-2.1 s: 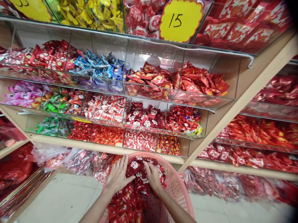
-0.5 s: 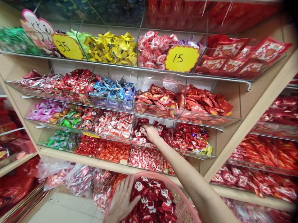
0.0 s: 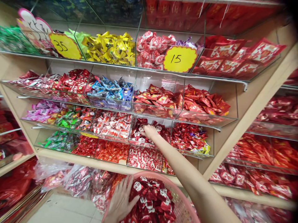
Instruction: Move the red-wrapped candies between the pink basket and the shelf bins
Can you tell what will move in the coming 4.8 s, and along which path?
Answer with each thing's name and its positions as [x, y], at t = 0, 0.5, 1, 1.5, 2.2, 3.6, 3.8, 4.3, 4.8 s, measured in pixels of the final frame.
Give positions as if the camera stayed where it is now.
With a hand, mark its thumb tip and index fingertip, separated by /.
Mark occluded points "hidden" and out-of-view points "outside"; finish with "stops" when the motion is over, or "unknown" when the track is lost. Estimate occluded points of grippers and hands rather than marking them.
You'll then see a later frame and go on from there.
pink plastic basket: [151, 203] [151, 204] [151, 203] [152, 207] [154, 216] [153, 214] [154, 216] outside outside
dark red candy with white label: hidden hidden hidden hidden hidden hidden hidden [153, 142] [171, 187]
right hand: [142, 133]/[144, 130] [144, 130]/[146, 129] [136, 139]/[138, 132] [137, 138]/[137, 132] [141, 133]/[140, 133] [139, 135]/[141, 131] [139, 137]/[140, 133] [150, 143]/[149, 139] [169, 187]/[166, 186]

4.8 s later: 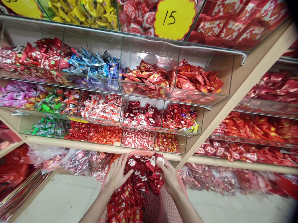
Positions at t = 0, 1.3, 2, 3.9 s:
pink plastic basket: [145, 191] [147, 190] [145, 192] [165, 196]
dark red candy with white label: [159, 161] [153, 170] [148, 165] [166, 172]
left hand: [131, 170]/[127, 155] [131, 170]/[127, 155] [130, 171]/[127, 155] [129, 207]/[132, 195]
right hand: [158, 161]/[155, 160] [151, 167]/[151, 171] [150, 164]/[150, 161] [180, 159]/[186, 171]

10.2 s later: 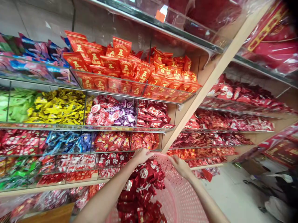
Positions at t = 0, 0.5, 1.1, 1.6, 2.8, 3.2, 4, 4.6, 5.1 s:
pink plastic basket: [156, 192] [164, 192] [153, 190] [148, 193] [144, 198] [145, 198] [143, 190] [141, 186] [141, 187]
small orange-red candy packet: hidden hidden hidden hidden [154, 140] [150, 162] [148, 177] stops
left hand: [154, 154]/[148, 157] [148, 150]/[142, 156] [129, 154]/[122, 158] [130, 152]/[121, 159] stops
right hand: [169, 158]/[170, 161] [203, 204]/[196, 192] [185, 192]/[174, 180] [185, 205]/[174, 184] [154, 140]/[152, 140] [155, 161]/[154, 163] unknown

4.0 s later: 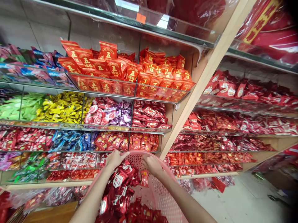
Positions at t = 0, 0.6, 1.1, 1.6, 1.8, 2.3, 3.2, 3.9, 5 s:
small orange-red candy packet: hidden hidden hidden [141, 144] [144, 157] [144, 163] [144, 175] [144, 175] hidden
small orange-red candy packet: hidden hidden hidden hidden hidden hidden hidden [147, 161] [142, 173]

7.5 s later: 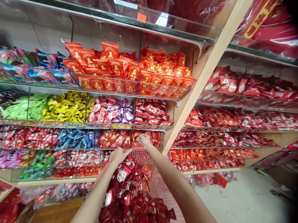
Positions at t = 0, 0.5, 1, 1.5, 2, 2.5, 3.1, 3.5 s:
small orange-red candy packet: hidden [144, 150] [146, 186] [146, 186] [146, 186] [146, 186] hidden hidden
small orange-red candy packet: hidden hidden hidden hidden [140, 139] [141, 159] [140, 178] [141, 181]

